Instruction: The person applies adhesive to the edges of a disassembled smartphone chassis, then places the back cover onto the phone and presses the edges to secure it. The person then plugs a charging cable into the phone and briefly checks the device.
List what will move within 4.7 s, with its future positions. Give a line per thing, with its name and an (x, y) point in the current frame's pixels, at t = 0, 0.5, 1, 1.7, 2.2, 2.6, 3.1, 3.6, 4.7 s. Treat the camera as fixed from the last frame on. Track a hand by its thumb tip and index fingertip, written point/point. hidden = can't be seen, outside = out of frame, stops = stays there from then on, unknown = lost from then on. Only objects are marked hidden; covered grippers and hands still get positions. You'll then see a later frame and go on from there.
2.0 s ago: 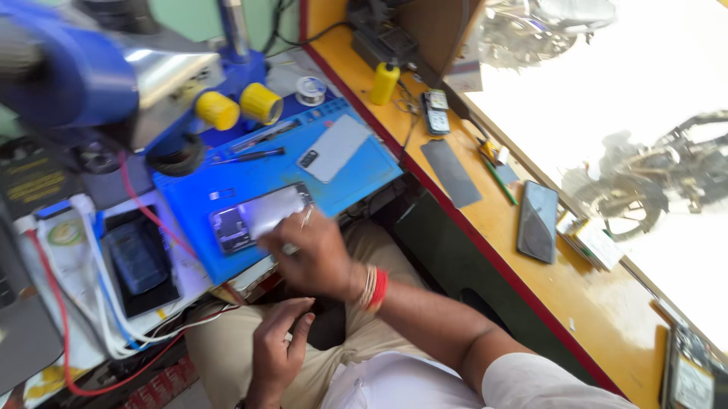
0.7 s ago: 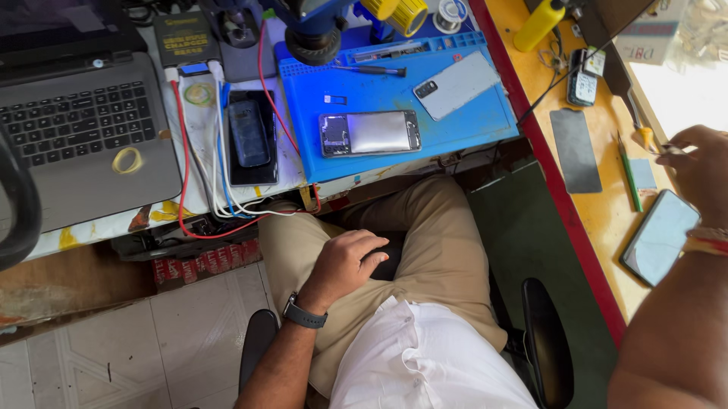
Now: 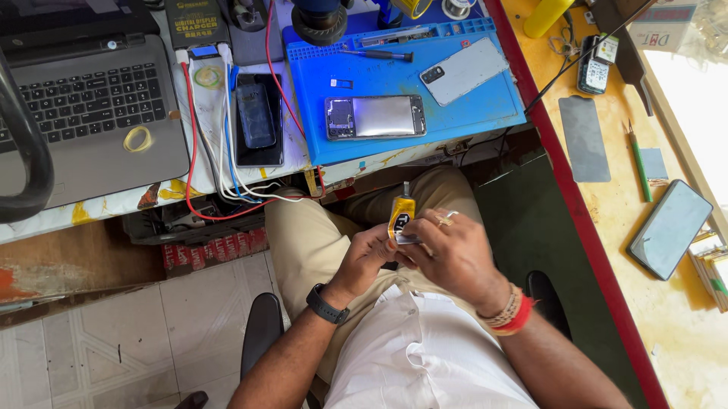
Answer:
yellow glue tube: (402, 216) (413, 212) (413, 214) (399, 208) (398, 207) (406, 178) (401, 175) (414, 180) (467, 168)
left hand: (393, 241)/(415, 232) (401, 238)/(414, 215) (399, 232)/(407, 211) (393, 227)/(402, 216) (392, 216)/(391, 201) (400, 191)/(395, 177) (392, 189)/(389, 176) (400, 199)/(399, 193) (397, 146)/(409, 124)
right hand: (400, 244)/(413, 231) (407, 243)/(413, 231) (408, 240)/(409, 233) (410, 230)/(402, 221) (397, 223)/(396, 202) (412, 188)/(419, 171) (403, 196)/(404, 187) (407, 198)/(417, 193) (464, 183)/(475, 180)

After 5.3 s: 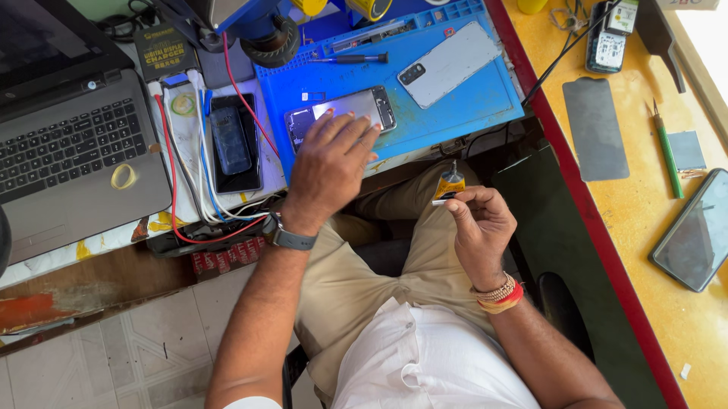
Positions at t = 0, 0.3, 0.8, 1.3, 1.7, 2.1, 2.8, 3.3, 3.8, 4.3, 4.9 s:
yellow glue tube: (450, 186) (455, 185) (453, 184) (447, 178) (426, 85) (413, 87) (412, 89) (412, 88) (400, 79) (394, 82) (442, 115)
open smartphone chassis: (340, 118) (342, 116) (338, 104) (342, 110) (354, 125) (355, 124) (354, 123) (354, 123) (346, 118) (346, 121) (339, 137)
left hand: (375, 157)/(375, 128) (361, 141)/(376, 123) (343, 114)/(358, 91) (346, 119)/(365, 98) (358, 130)/(380, 111) (359, 127)/(384, 104) (357, 129)/(375, 110) (357, 128)/(370, 115) (362, 118)/(367, 112) (354, 120)/(359, 117) (362, 151)/(367, 135)
right hand: (449, 201)/(460, 198) (453, 199)/(463, 196) (453, 199)/(462, 196) (447, 193)/(456, 189) (420, 101)/(434, 100) (405, 102)/(418, 103) (404, 105)/(418, 105) (404, 104)/(417, 104) (394, 98)/(406, 95) (390, 101)/(402, 102) (439, 129)/(468, 115)

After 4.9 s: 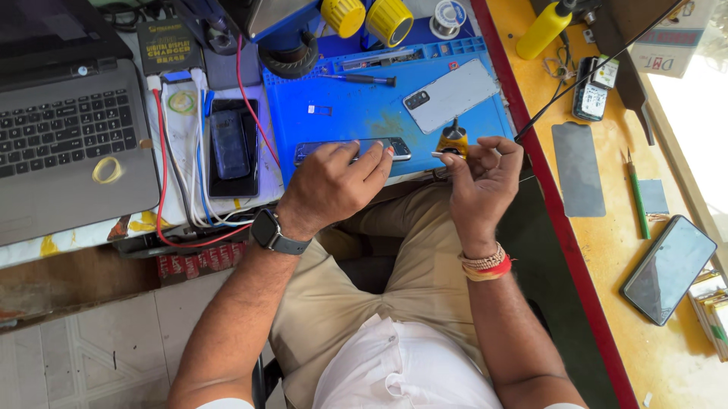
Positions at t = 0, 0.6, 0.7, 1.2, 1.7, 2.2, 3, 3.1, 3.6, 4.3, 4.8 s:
yellow glue tube: (453, 141) (461, 166) (459, 167) (462, 170) (469, 166) (425, 159) (317, 158) (313, 158) (310, 155) (308, 157) (326, 141)
open smartphone chassis: (353, 151) (346, 148) (345, 147) (345, 144) stops
left hand: (377, 168)/(384, 153) (377, 174)/(374, 161) (374, 173)/(372, 160) (379, 187)/(376, 157) (381, 194)/(389, 159) (387, 193)/(391, 160) (392, 195)/(389, 170) (393, 196)/(391, 172) (394, 195)/(393, 172) (395, 193)/(392, 167) (390, 190)/(389, 170)
right hand: (448, 153)/(477, 143) (456, 175)/(475, 158) (456, 176)/(473, 159) (460, 177)/(474, 161) (471, 170)/(478, 157) (430, 158)/(431, 141) (332, 155)/(315, 145) (326, 155)/(312, 146) (324, 151)/(310, 145) (321, 151)/(309, 146) (335, 139)/(327, 131)

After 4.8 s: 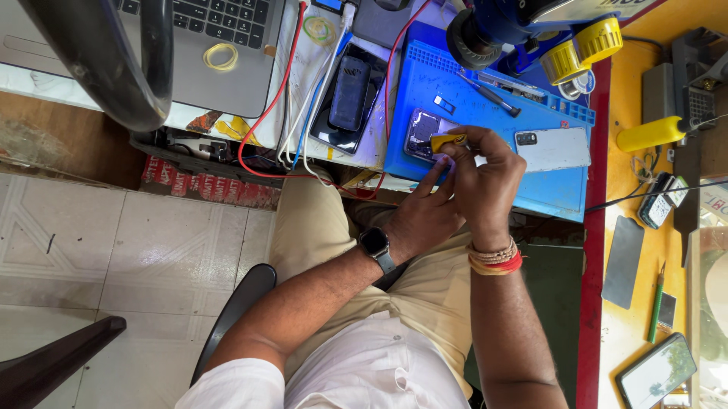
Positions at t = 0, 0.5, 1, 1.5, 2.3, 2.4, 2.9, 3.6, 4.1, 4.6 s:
yellow glue tube: (446, 142) (486, 136) (540, 200) (519, 235) (511, 242) (516, 244) (518, 242) (561, 223) (567, 210) (573, 207)
left hand: (460, 209)/(469, 192) (465, 203)/(480, 175) (475, 203)/(482, 186) (481, 211)/(485, 205) (473, 216)/(473, 214) (473, 219)/(473, 218) (466, 210)/(465, 210) (252, 217)/(245, 218) (372, 233)/(366, 224) (476, 187)/(480, 173)
right hand: (454, 144)/(454, 134) (489, 137)/(491, 130) (540, 200)/(552, 195) (525, 234)/(530, 242) (509, 240)/(521, 251) (516, 239)/(529, 251) (512, 239)/(529, 246) (556, 223)/(573, 218) (559, 213)/(580, 203) (565, 208)/(585, 198)

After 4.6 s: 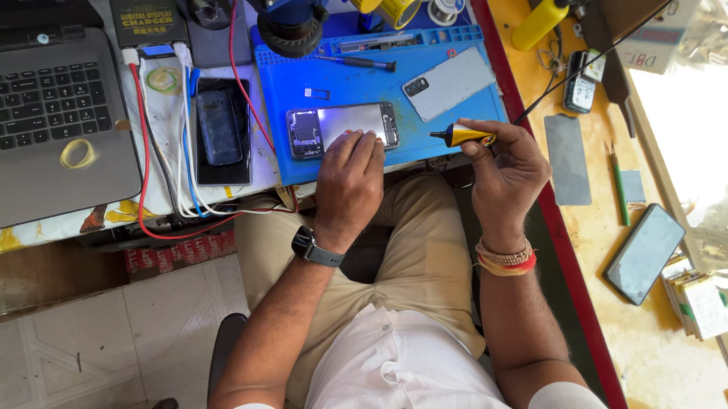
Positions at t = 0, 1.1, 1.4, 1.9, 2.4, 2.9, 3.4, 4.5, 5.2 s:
yellow glue tube: (469, 135) (307, 141) (300, 139) (299, 138) (299, 140) (298, 138) (298, 137) (298, 124) (298, 126)
left hand: (382, 154)/(378, 140) (393, 153)/(376, 131) (397, 147)/(386, 122) (397, 150)/(383, 124) (396, 150)/(381, 123) (397, 149)/(386, 128) (395, 149)/(386, 129) (393, 150)/(392, 144) (396, 149)/(392, 141)
right hand: (462, 139)/(475, 122) (327, 136)/(305, 129) (311, 136)/(298, 128) (312, 134)/(297, 127) (310, 136)/(299, 132) (307, 135)/(297, 128) (309, 132)/(296, 127) (302, 117)/(297, 114) (304, 115)/(296, 116)

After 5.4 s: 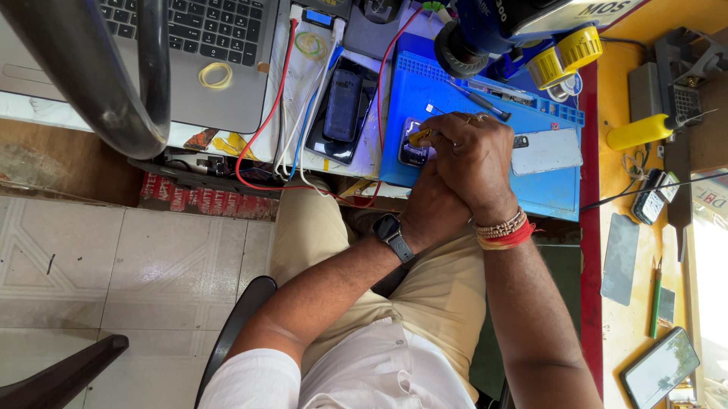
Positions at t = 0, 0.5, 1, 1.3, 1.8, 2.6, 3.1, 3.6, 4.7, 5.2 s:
yellow glue tube: (420, 136) (422, 126) (423, 121) (423, 120) (423, 118) (424, 113) (424, 111) (425, 111) (435, 115) (439, 117)
right hand: (432, 131)/(424, 129) (427, 121)/(424, 117) (430, 116)/(428, 109) (430, 116)/(427, 109) (430, 111)/(427, 105) (433, 106)/(426, 103) (429, 104)/(429, 100) (427, 110)/(431, 100) (438, 115)/(441, 106) (443, 117)/(447, 107)

